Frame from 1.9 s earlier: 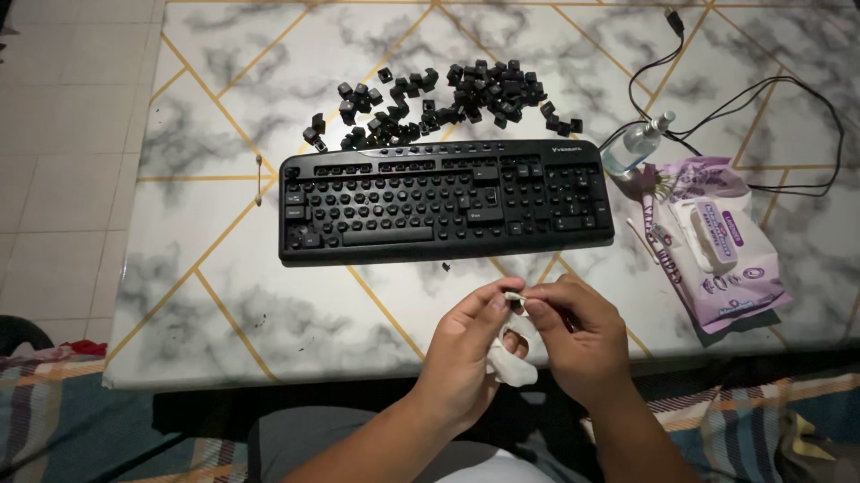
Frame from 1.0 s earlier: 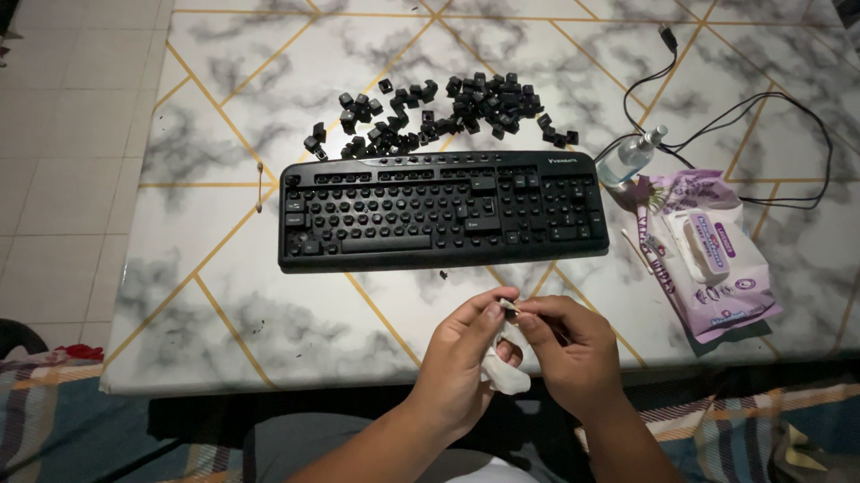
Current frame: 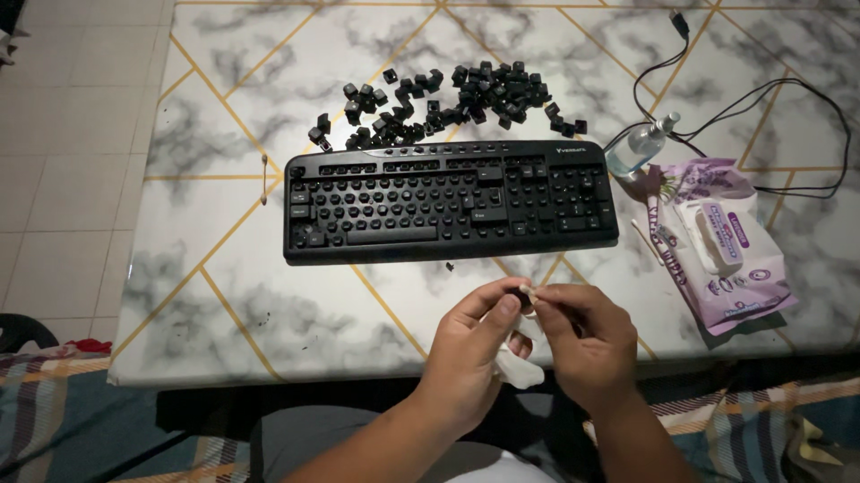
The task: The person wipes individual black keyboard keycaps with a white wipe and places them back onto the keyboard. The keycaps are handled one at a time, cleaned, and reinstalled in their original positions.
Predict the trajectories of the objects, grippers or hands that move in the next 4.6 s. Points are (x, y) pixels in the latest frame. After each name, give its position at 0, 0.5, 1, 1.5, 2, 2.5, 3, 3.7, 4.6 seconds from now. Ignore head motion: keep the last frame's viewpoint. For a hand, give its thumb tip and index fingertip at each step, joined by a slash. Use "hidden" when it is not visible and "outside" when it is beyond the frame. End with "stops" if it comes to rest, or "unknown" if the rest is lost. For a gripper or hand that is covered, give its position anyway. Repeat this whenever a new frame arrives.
white wipe: (519, 364) (517, 361) (506, 351) (503, 351) (499, 328) (525, 305) (524, 297) (537, 298) (531, 312)
cotton swab: (531, 293) (526, 292) (520, 293) (520, 296) (534, 306) (549, 316) (555, 311) (572, 309) (575, 302)
black keycap: (524, 301) (519, 297) (504, 281) (503, 282) (490, 281) (516, 292) (513, 295) (526, 306) (521, 292)
left hand: (509, 300)/(529, 287) (503, 296)/(520, 282) (489, 287)/(503, 287) (486, 288)/(499, 290) (476, 280)/(491, 274) (504, 300)/(514, 286) (503, 301)/(515, 293) (524, 316)/(526, 309) (507, 297)/(515, 296)
right hand: (543, 307)/(542, 294) (536, 308)/(536, 293) (531, 305)/(532, 289) (525, 310)/(528, 301) (493, 344)/(498, 323) (518, 315)/(520, 280) (524, 306)/(522, 294) (540, 297)/(533, 295) (555, 294)/(549, 281)

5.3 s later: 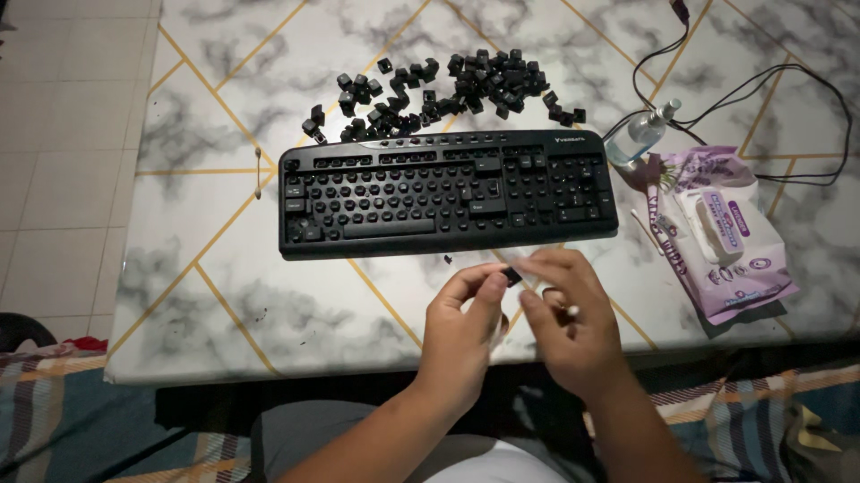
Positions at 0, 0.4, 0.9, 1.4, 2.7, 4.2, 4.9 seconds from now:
white wipe: (504, 322) (505, 330) hidden hidden hidden (524, 269) (533, 259)
cotton swab: (564, 307) (568, 310) hidden hidden (588, 196) (525, 87) (467, 94)
black keycap: (511, 276) (528, 278) (594, 207) (594, 187) (585, 183) hidden hidden
left hand: (497, 279)/(508, 274) (527, 279)/(528, 263) (558, 251)/(540, 200) (551, 261)/(540, 212) (550, 278)/(536, 232) (543, 277)/(546, 247) (544, 275)/(546, 246)
right hand: (527, 300)/(522, 269) (527, 290)/(530, 264) (586, 222)/(602, 199) (590, 193)/(595, 179) (603, 204)/(589, 186) (507, 100)/(508, 77) (454, 109)/(456, 93)

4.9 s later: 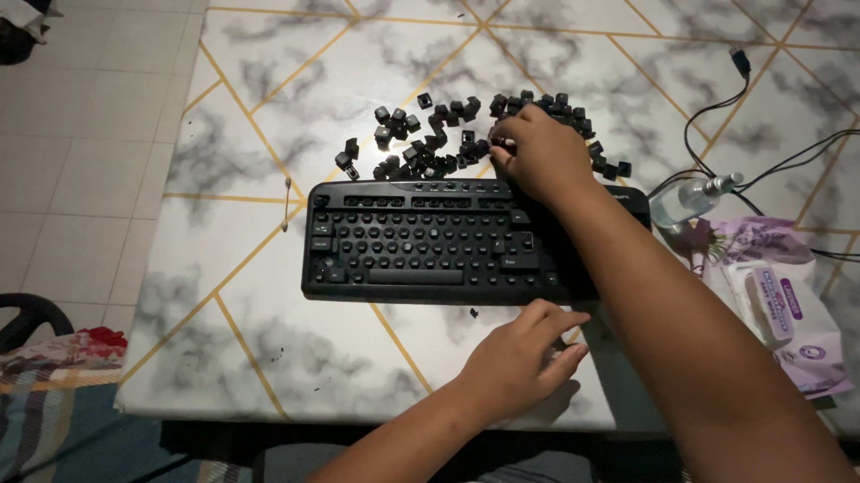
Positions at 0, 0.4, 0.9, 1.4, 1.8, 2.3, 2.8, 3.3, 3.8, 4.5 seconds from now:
white wipe: (570, 335) (565, 335) (511, 345) (501, 308) (517, 309) (512, 352) (531, 363) (526, 366) (525, 368) (528, 373)
cotton swab: (508, 142) (522, 153) (597, 274) (572, 349) (593, 355) (584, 366) (598, 357) (599, 362) (586, 357) (587, 359)
black keycap: (494, 144) (499, 150) (539, 247) (509, 319) (527, 314) (517, 323) (527, 319) (522, 322) (525, 321) hidden
left hand: (581, 355)/(584, 322) (579, 352)/(581, 319) (492, 291)/(517, 302) (460, 287)/(510, 265) (521, 330)/(523, 280) (502, 318)/(533, 302) (525, 335)/(529, 311) (518, 326)/(531, 317) (514, 324)/(524, 308) (517, 321)/(543, 316)
right hand: (493, 156)/(496, 140) (498, 161)/(508, 147) (539, 264)/(550, 240) (508, 337)/(510, 307) (534, 334)/(527, 295) (520, 349)/(517, 312) (539, 329)/(534, 314) (531, 337)/(532, 321) (532, 337)/(535, 319) (538, 335)/(533, 322)

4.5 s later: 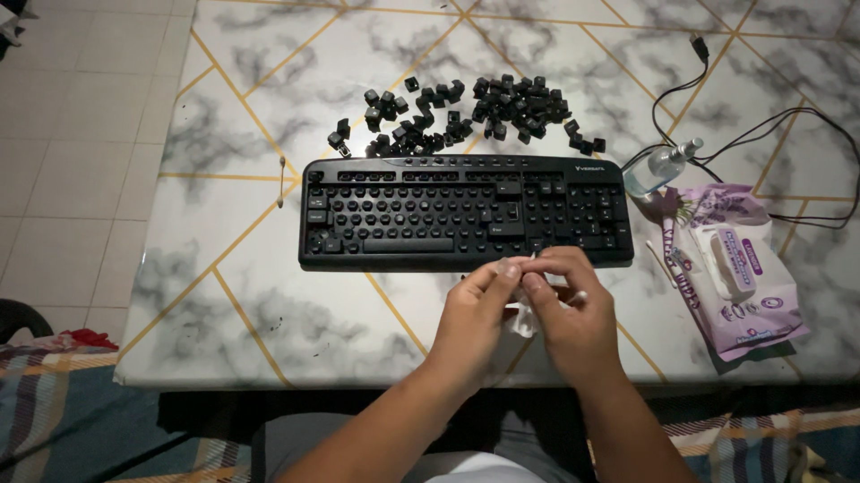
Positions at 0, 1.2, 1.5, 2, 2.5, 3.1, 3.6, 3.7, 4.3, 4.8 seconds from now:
white wipe: (521, 317) (507, 322) (511, 330) (512, 331) (514, 324) (514, 324) (506, 320) (502, 318) (496, 298) (463, 297)
cotton swab: (575, 298) (540, 286) (572, 314) (570, 315) (571, 302) (585, 305) (557, 304) (533, 307) (557, 291) (500, 278)
black keycap: hidden (518, 269) (527, 280) (525, 279) (532, 282) (534, 285) (530, 282) (529, 281) (525, 278) (478, 261)
left hand: (510, 268)/(533, 266) (507, 274)/(526, 262) (510, 287)/(534, 275) (511, 284)/(533, 274) (527, 289)/(544, 281) (525, 291)/(538, 284) (497, 270)/(503, 271) (493, 270)/(491, 275) (509, 280)/(514, 272) (470, 257)/(475, 260)
right hand: (530, 279)/(525, 269) (539, 294)/(543, 279) (541, 303)/(542, 293) (550, 300)/(547, 290) (552, 294)/(553, 280) (556, 295)/(549, 294) (552, 304)/(531, 289) (508, 341)/(517, 306) (529, 295)/(527, 268) (478, 277)/(475, 249)

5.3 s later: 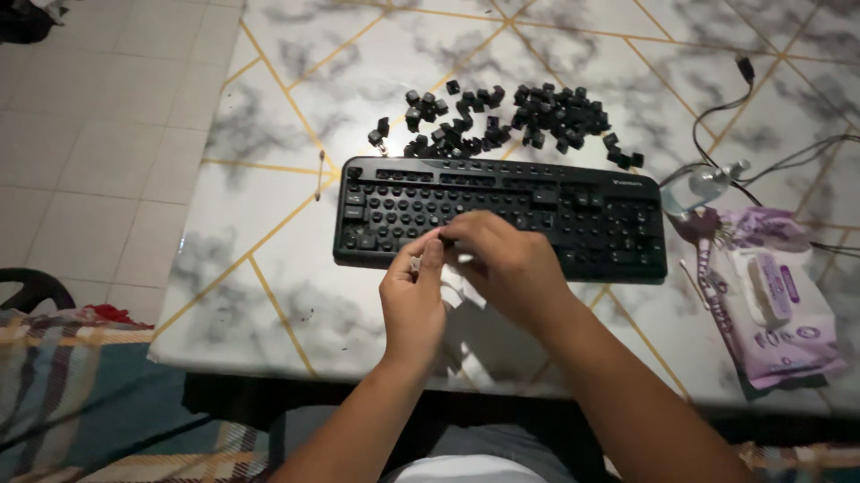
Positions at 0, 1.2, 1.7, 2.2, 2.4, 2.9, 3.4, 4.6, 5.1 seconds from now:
white wipe: (450, 284) (445, 280) (447, 282) (446, 275) (447, 273) (450, 278) (482, 307) (497, 327) (497, 327)
cotton swab: (464, 259) (419, 173) (419, 178) (490, 115) (483, 116) (486, 146) (525, 263) (524, 279) (518, 278)
black keycap: (445, 239) (420, 187) stops
black keycap: hidden hidden hidden hidden (474, 133) (461, 144) (479, 254) (506, 268) (505, 270)
left hand: (437, 244)/(447, 234) (445, 254)/(431, 229) (446, 255)/(431, 231) (450, 257)/(435, 232) (451, 258)/(435, 233) (449, 255)/(438, 231) (474, 260)/(494, 261) (492, 279)/(508, 270) (489, 279)/(507, 271)
right hand: (454, 262)/(448, 235) (419, 187)/(422, 177) (416, 189)/(423, 182) (483, 127)/(478, 119) (473, 147)/(475, 124) (467, 156)/(469, 140) (485, 270)/(479, 243) (533, 295)/(534, 277) (526, 296)/(528, 278)

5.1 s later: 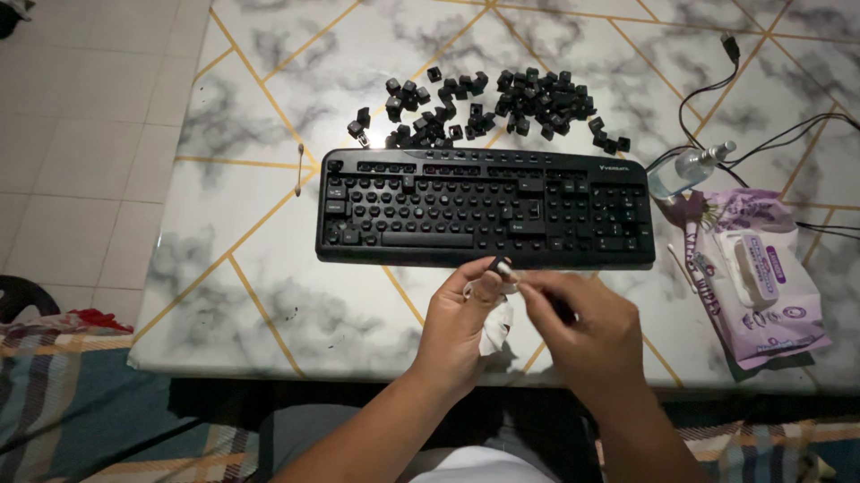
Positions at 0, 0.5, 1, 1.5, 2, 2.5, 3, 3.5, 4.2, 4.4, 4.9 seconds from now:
white wipe: (494, 325) (501, 326) (504, 329) (502, 336) (502, 336) (509, 353) (504, 356) (507, 345) (504, 347) (499, 346) (506, 338)
cotton swab: (515, 275) (520, 265) (532, 268) (532, 289) (527, 292) (528, 290) (546, 292) (540, 291) (545, 293) (537, 305) (584, 269)
black keycap: (501, 266) (509, 269) (516, 274) (505, 282) (506, 279) (519, 295) (525, 288) (528, 291) (526, 285) stops
left hand: (485, 276)/(503, 267) (500, 281)/(512, 272) (513, 291)/(518, 278) (489, 280)/(520, 288) (489, 279)/(523, 287) (513, 297)/(523, 293) (522, 302)/(534, 283) (511, 285)/(534, 285) (512, 285)/(523, 282) stops
right hand: (524, 293)/(526, 275) (533, 285)/(535, 271) (542, 281)/(547, 272) (543, 291)/(542, 282) (539, 298)/(543, 291) (546, 298)/(548, 291) (565, 301)/(568, 294) (558, 302)/(561, 295) (563, 302)/(565, 296) (553, 308)/(554, 301) (599, 286)/(603, 261)

